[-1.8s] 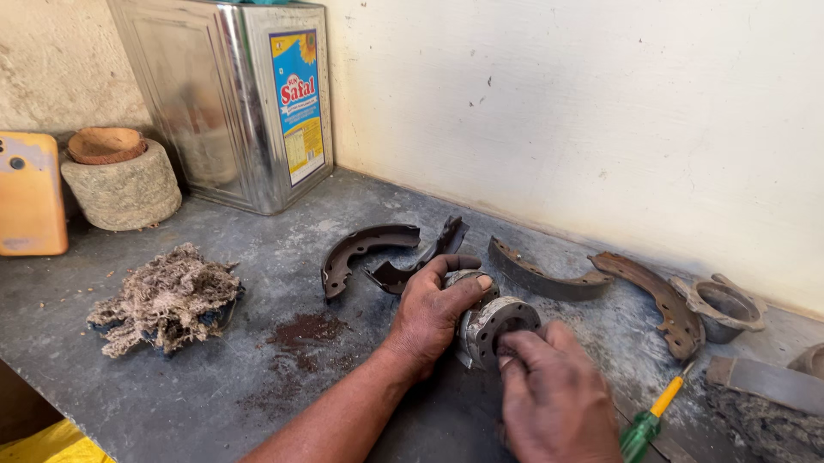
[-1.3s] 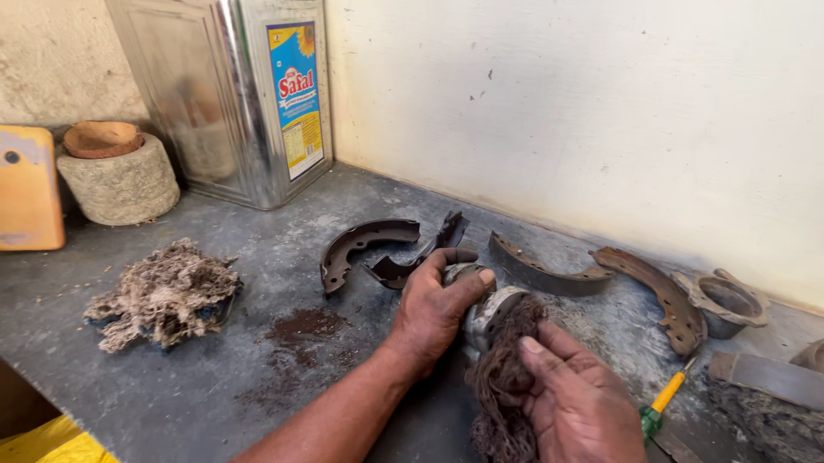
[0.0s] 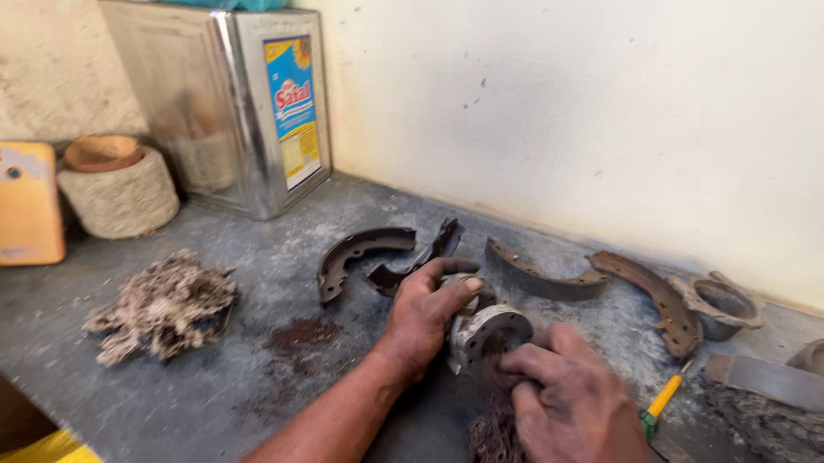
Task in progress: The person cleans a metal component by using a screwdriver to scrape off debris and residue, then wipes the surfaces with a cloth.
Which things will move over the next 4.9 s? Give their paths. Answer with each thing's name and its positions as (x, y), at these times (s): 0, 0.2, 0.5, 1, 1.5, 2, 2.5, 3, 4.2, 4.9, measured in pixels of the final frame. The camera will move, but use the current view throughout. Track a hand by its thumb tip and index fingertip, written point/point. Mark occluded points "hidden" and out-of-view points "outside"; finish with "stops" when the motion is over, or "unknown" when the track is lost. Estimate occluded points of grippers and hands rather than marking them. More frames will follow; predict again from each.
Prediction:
dark brown cleaning rag: (494, 418) (562, 418) (589, 366) (583, 323) stops
green and yellow screwdriver: (654, 412) (654, 412) (654, 412) (646, 425) (712, 380) (680, 359) (680, 412) (629, 406) (631, 392) (627, 393)
left hand: (475, 282)/(477, 266) (469, 281)/(469, 259) (469, 291)/(474, 261) (470, 294)/(477, 261) (472, 300)/(480, 263) (467, 303)/(484, 266) (465, 300)/(479, 269) (457, 307)/(478, 270) stops
right hand: (522, 380)/(503, 365) (622, 364)/(606, 338) (629, 356)/(638, 323) (641, 393)/(674, 361) (722, 351)/(711, 302) (656, 344)/(641, 308) (571, 386)/(560, 377) (526, 387)/(528, 378) (535, 378)/(535, 374) (520, 373)/(519, 373)

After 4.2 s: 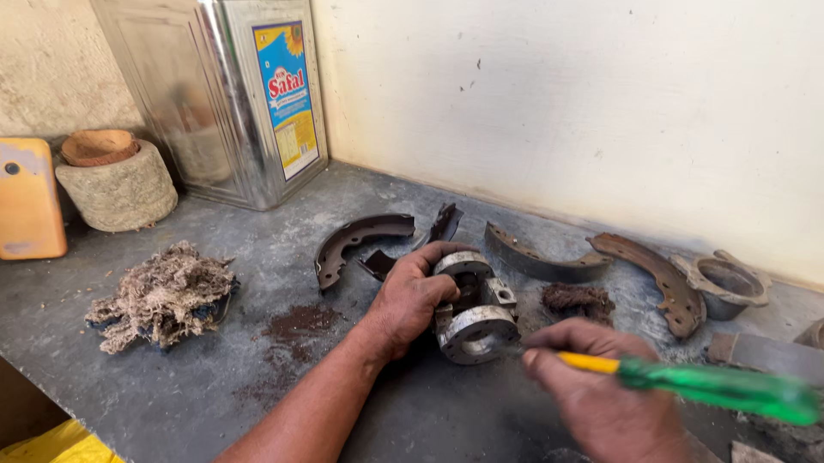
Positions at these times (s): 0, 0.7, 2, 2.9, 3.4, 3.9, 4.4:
cylindrical metal housing: (475, 310) (474, 308) (477, 305) (487, 305) (485, 306) (482, 305) (483, 292)
left hand: (453, 290)/(472, 253) (454, 288)/(477, 253) (454, 285)/(470, 251) (463, 268)/(462, 256) (459, 263)/(459, 256) (459, 263)/(459, 253) (449, 280)/(461, 244)
right hand: (531, 359)/(531, 355) (515, 355)/(515, 355) (528, 337)/(524, 345) (540, 342)/(535, 347) (542, 342)/(535, 347) (530, 341)/(523, 345) (542, 350)/(542, 341)

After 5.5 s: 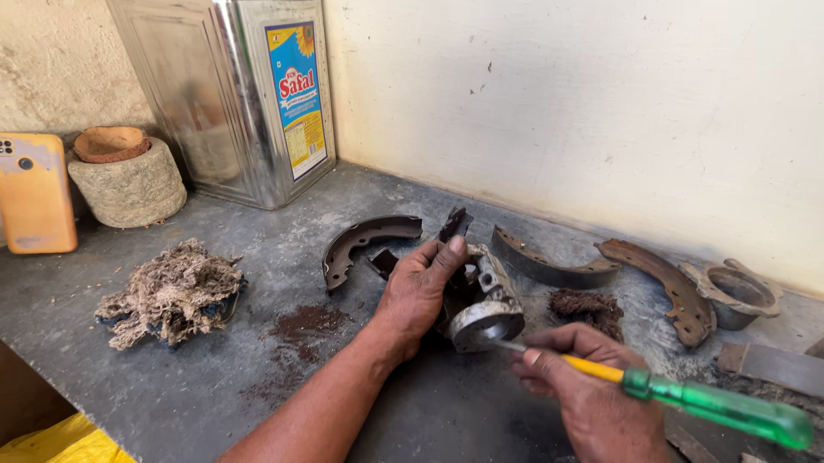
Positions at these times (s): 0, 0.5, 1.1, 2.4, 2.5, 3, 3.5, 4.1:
cylindrical metal housing: (484, 301) (487, 301) (484, 304) (486, 294) (487, 291) (481, 297) (475, 293) (462, 288)
green and yellow screwdriver: (631, 381) (630, 376) (628, 380) (628, 374) (628, 371) (611, 369) (597, 367) (600, 367)
left hand: (459, 240)/(473, 261) (462, 243)/(472, 269) (462, 247)/(470, 271) (469, 247)/(472, 247) (466, 245)/(469, 247) (479, 253)/(456, 224) (497, 285)/(458, 233) (461, 266)/(451, 228)
right hand: (534, 344)/(528, 346) (533, 339)/(528, 341) (530, 344)/(522, 346) (534, 338)/(530, 336) (527, 342)/(527, 338) (520, 336)/(519, 334) stops

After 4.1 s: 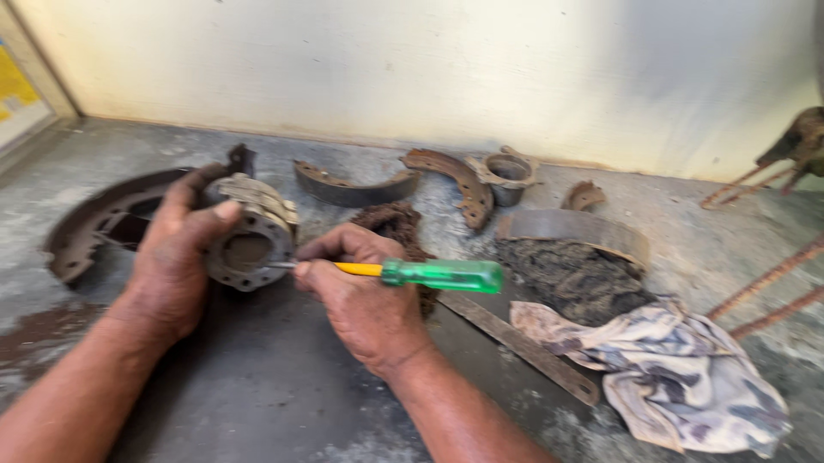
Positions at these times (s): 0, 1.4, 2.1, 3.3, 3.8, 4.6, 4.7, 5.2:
cylindrical metal housing: (251, 234) (275, 241) (270, 244) (273, 244) (264, 243) stops
green and yellow screwdriver: (389, 271) (415, 257) (413, 257) (392, 272) (403, 266) (400, 272) stops
left hand: (229, 208)/(225, 170) (244, 243)/(246, 193) (240, 243)/(247, 190) (285, 268)/(262, 190) (239, 226)/(251, 185) (237, 226)/(244, 186) stops
right hand: (304, 268)/(302, 264) (322, 262)/(321, 263) (326, 264)/(322, 264) (306, 278)/(315, 277) (304, 273)/(304, 277) (295, 274)/(299, 283) stops

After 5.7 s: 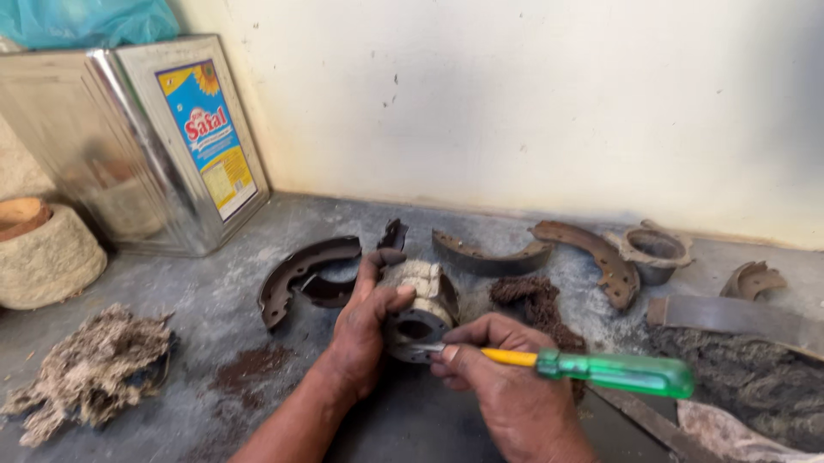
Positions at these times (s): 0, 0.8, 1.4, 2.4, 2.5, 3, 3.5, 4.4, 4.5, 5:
green and yellow screwdriver: (546, 363) (564, 354) (552, 363) (545, 366) (553, 362) (548, 357) (542, 363) (504, 405) (500, 420) (498, 411)
left hand: (405, 288)/(402, 254) (398, 280)/(398, 250) (381, 264)/(387, 255) stops
right hand: (450, 337)/(445, 338) (460, 343)/(456, 345) (455, 344)/(450, 348) (453, 341)/(451, 348) (457, 343)/(455, 350) (451, 341)/(448, 350) (448, 338)/(444, 342) (423, 377)/(424, 354) (419, 379)/(413, 356) (419, 370)/(418, 347)

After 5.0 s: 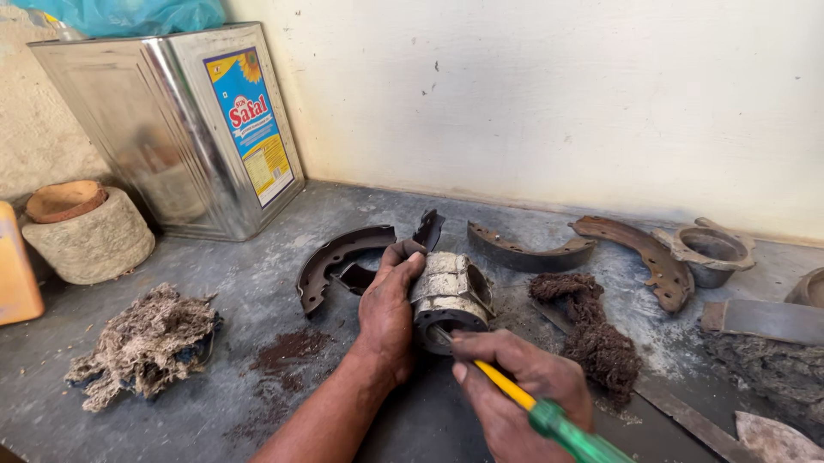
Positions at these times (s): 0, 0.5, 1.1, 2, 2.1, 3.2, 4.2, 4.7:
dark brown cleaning rag: (592, 333) (592, 333) (592, 333) (592, 333) (592, 333) (592, 333) (592, 333) (636, 304)
green and yellow screwdriver: (541, 413) (544, 422) (531, 424) (590, 384) (588, 384) (593, 381) (778, 336) (679, 331)
right hand: (458, 366)/(458, 342) (458, 378)/(455, 355) (463, 387)/(457, 366) (486, 361)/(491, 359) (483, 361)/(486, 360) (483, 356)/(487, 356) (660, 282)/(644, 286) (678, 277)/(759, 253)

